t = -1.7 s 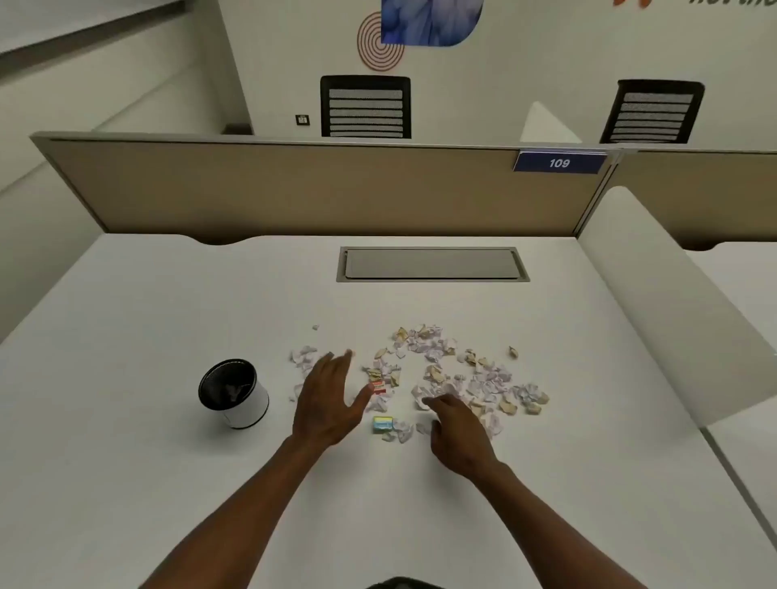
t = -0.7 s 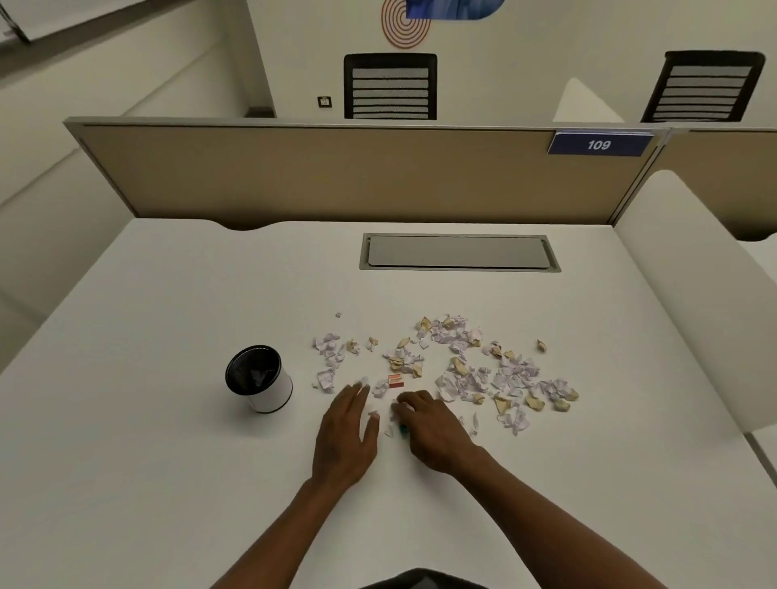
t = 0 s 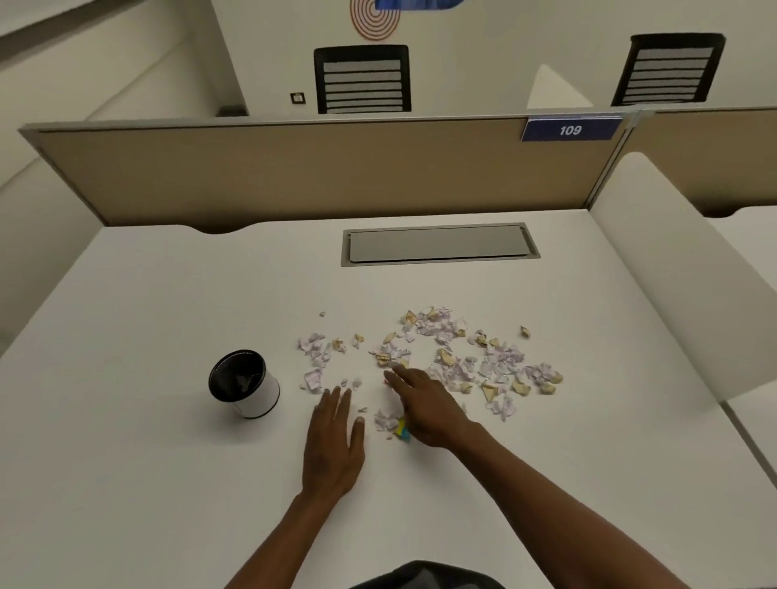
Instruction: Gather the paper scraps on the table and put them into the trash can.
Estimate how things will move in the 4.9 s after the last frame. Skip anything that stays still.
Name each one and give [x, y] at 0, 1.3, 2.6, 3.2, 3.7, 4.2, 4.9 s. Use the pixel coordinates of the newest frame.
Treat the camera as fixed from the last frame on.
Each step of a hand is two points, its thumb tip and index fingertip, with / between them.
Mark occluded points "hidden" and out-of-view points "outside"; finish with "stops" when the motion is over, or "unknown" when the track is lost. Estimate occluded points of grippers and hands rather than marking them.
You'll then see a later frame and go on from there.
bunch of paper scraps with colored pieces: [395, 425] [408, 428] [385, 406] [256, 352] [234, 371] [244, 385] [244, 385]
left hand: [357, 419]/[345, 388] [387, 416]/[382, 388] [376, 414]/[371, 394] [240, 364]/[235, 350] [227, 384]/[232, 364] [215, 387]/[221, 360] [345, 393]/[321, 366]
right hand: [412, 410]/[391, 368] [426, 424]/[440, 397] [374, 421]/[375, 401] [248, 376]/[252, 353] [233, 388]/[233, 358] [279, 352]/[258, 345] [383, 406]/[373, 400]

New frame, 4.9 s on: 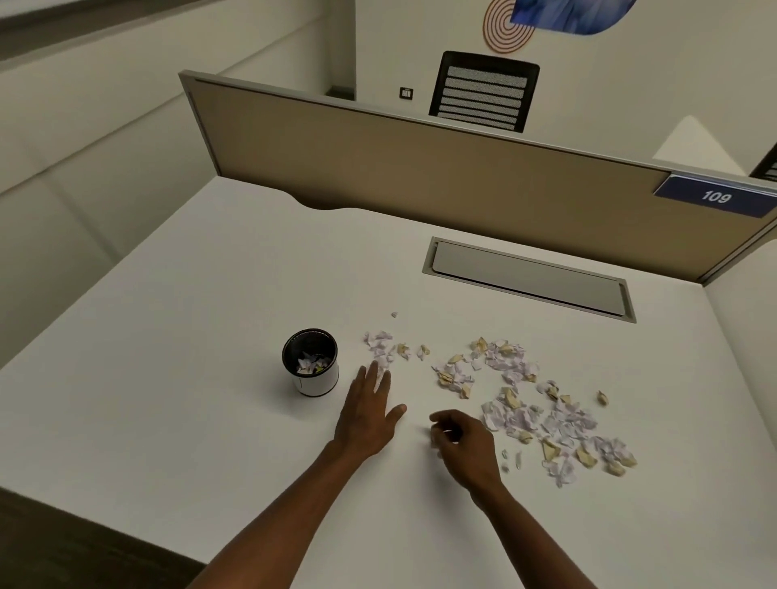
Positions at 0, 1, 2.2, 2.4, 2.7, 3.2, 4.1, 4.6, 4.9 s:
bunch of white paper scraps: [381, 349] [379, 377] [385, 402] [388, 405] [387, 404] [378, 404] [312, 344] [314, 359] [314, 359]
left hand: [401, 402]/[384, 366] [382, 407]/[357, 372] [390, 423]/[373, 377] [381, 422]/[375, 380] [377, 411]/[388, 397] [379, 409]/[378, 395] [297, 361]/[308, 338] [299, 359]/[308, 337] [383, 413]/[378, 384]
right hand: [438, 428]/[430, 419] [395, 364]/[369, 336] [410, 412]/[399, 381] [391, 427]/[399, 378] [385, 415]/[386, 404] [382, 415]/[383, 407] [327, 353]/[325, 345] [342, 348]/[324, 334] [405, 355]/[397, 342]

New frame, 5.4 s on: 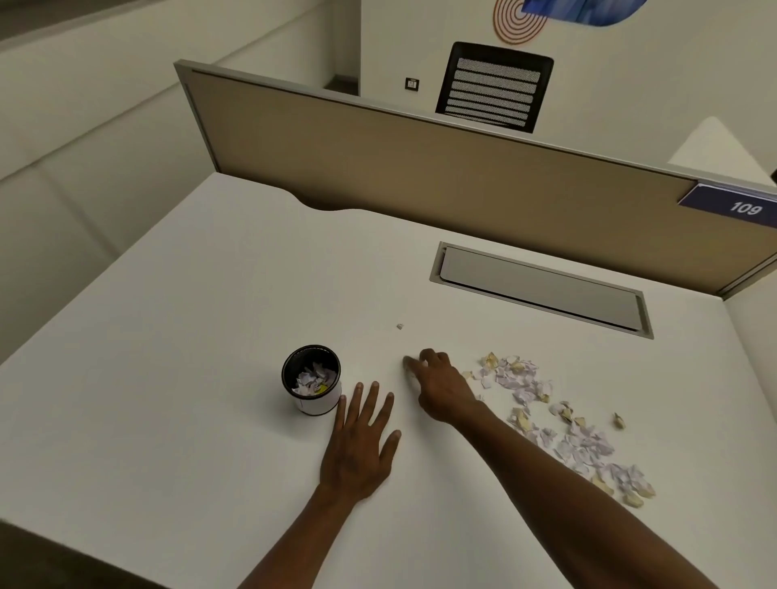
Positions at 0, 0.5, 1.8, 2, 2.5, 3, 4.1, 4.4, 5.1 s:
bunch of white and yellow paper scraps: [464, 400] [464, 400] [430, 409] [433, 419] [437, 419] [434, 419] [446, 427] [441, 426] [433, 426]
left hand: [394, 430]/[387, 391] [395, 431]/[387, 392] [394, 433]/[388, 394] [393, 431]/[388, 394] [414, 431]/[408, 392] [415, 432]/[409, 394] [429, 414]/[444, 384] [420, 430]/[436, 374] [418, 432]/[426, 433]
right hand: [428, 387]/[410, 357] [414, 350]/[398, 316] [458, 415]/[442, 383] [462, 431]/[440, 394] [459, 421]/[442, 383] [461, 426]/[445, 393] [441, 444]/[456, 417] [424, 452]/[465, 397] [429, 435]/[432, 424]

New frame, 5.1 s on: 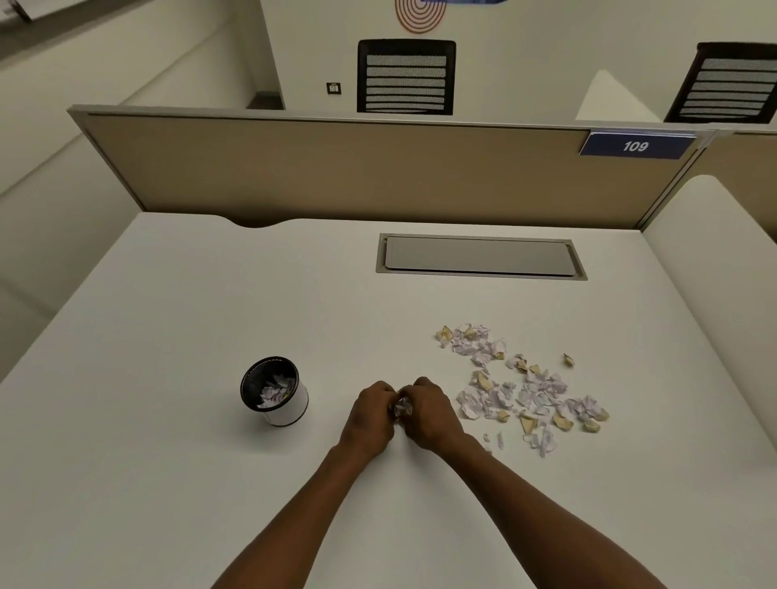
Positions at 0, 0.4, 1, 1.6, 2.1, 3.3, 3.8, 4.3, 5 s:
bunch of white and yellow paper scraps: [402, 407] [391, 402] [291, 349] [274, 390] stops
bunch of white and yellow paper scraps: [484, 397] [484, 397] [484, 397] [484, 397] [484, 397] [463, 407] [442, 426] [460, 430] [457, 424]
left hand: [388, 416]/[396, 415] [386, 413]/[387, 404] [280, 365]/[276, 348] [256, 388]/[267, 381] [363, 416]/[360, 386] [431, 446]/[425, 407] [430, 446]/[425, 408] [431, 443]/[432, 409] [450, 447]/[453, 390]
right hand: [399, 416]/[400, 405] [389, 421]/[388, 406] [287, 372]/[286, 356] [281, 379]/[273, 366] [387, 416]/[385, 401] [466, 422]/[461, 399] [455, 427]/[448, 404] [494, 446]/[481, 408] [457, 455]/[477, 394]

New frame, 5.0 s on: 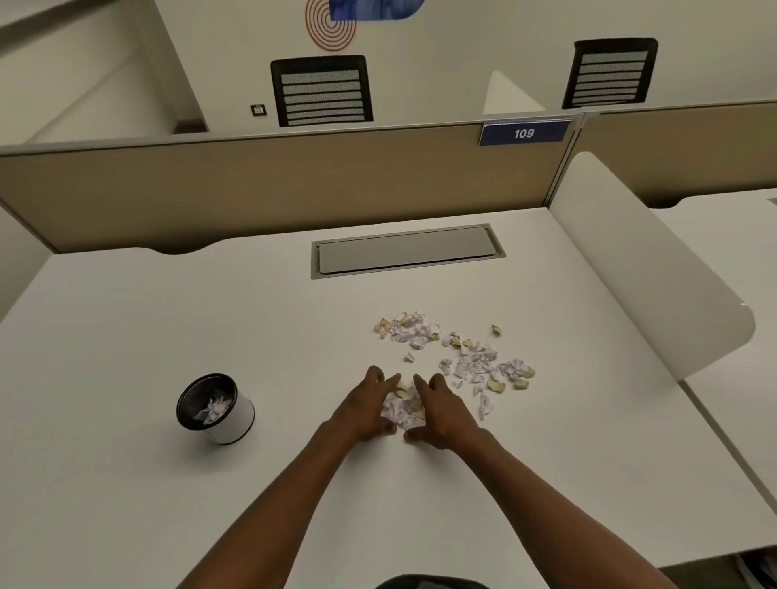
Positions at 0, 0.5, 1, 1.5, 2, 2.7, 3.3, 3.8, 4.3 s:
bunch of white and yellow paper scraps: [403, 407] [397, 417] [364, 391] [252, 359] [199, 397] [210, 404] stops
bunch of white paper scraps: [476, 368] [476, 368] [476, 368] [476, 368] [476, 368] [476, 368] [476, 368] [466, 371] [460, 380]
left hand: [398, 429]/[395, 375] [406, 429]/[398, 420] [369, 409]/[363, 382] [255, 381]/[240, 351] [208, 417]/[180, 391] [231, 409]/[237, 397] [394, 434]/[379, 398] stops
right hand: [404, 435]/[417, 375] [399, 424]/[401, 414] [366, 408]/[364, 390] [260, 381]/[251, 359] [208, 404]/[204, 370] [305, 427]/[303, 421] [471, 420]/[486, 395] [462, 388]/[472, 368] [440, 381]/[444, 356]

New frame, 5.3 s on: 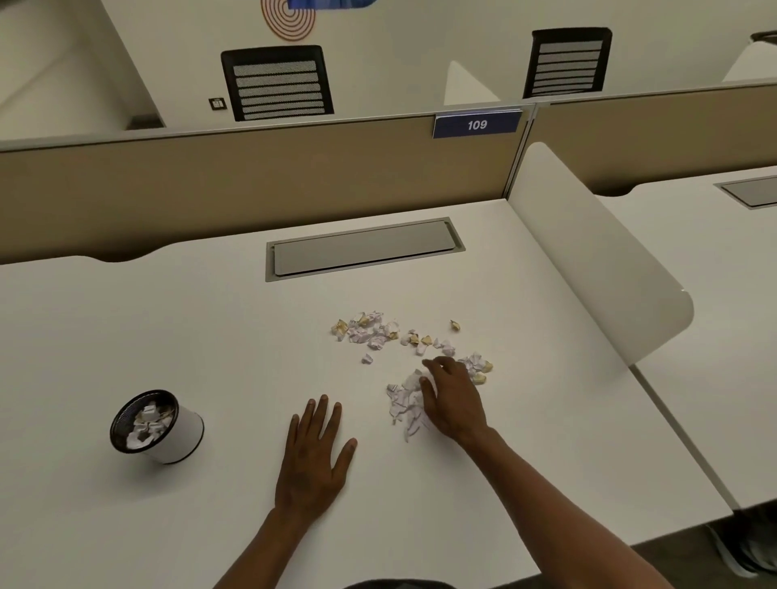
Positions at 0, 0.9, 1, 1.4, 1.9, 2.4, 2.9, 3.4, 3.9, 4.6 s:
bunch of white paper scraps: [407, 401] [412, 411] [410, 410] [406, 408] [382, 405] [253, 385] [136, 411] [140, 417] stops
left hand: [350, 442]/[336, 403] [410, 433]/[398, 376] [407, 429]/[400, 379] [406, 417]/[405, 412] [382, 412]/[385, 399] [257, 393]/[253, 373] [141, 419]/[136, 407] [147, 445]/[145, 413] [177, 433]/[166, 416] [368, 426]/[354, 387]
right hand: [425, 379]/[426, 362] [413, 439]/[428, 380] [412, 440]/[422, 386] [404, 421]/[407, 405] [382, 421]/[386, 413] [261, 405]/[258, 392] [143, 412]/[161, 405] [159, 430]/[150, 416] [201, 422]/[201, 400] [463, 383]/[473, 357]

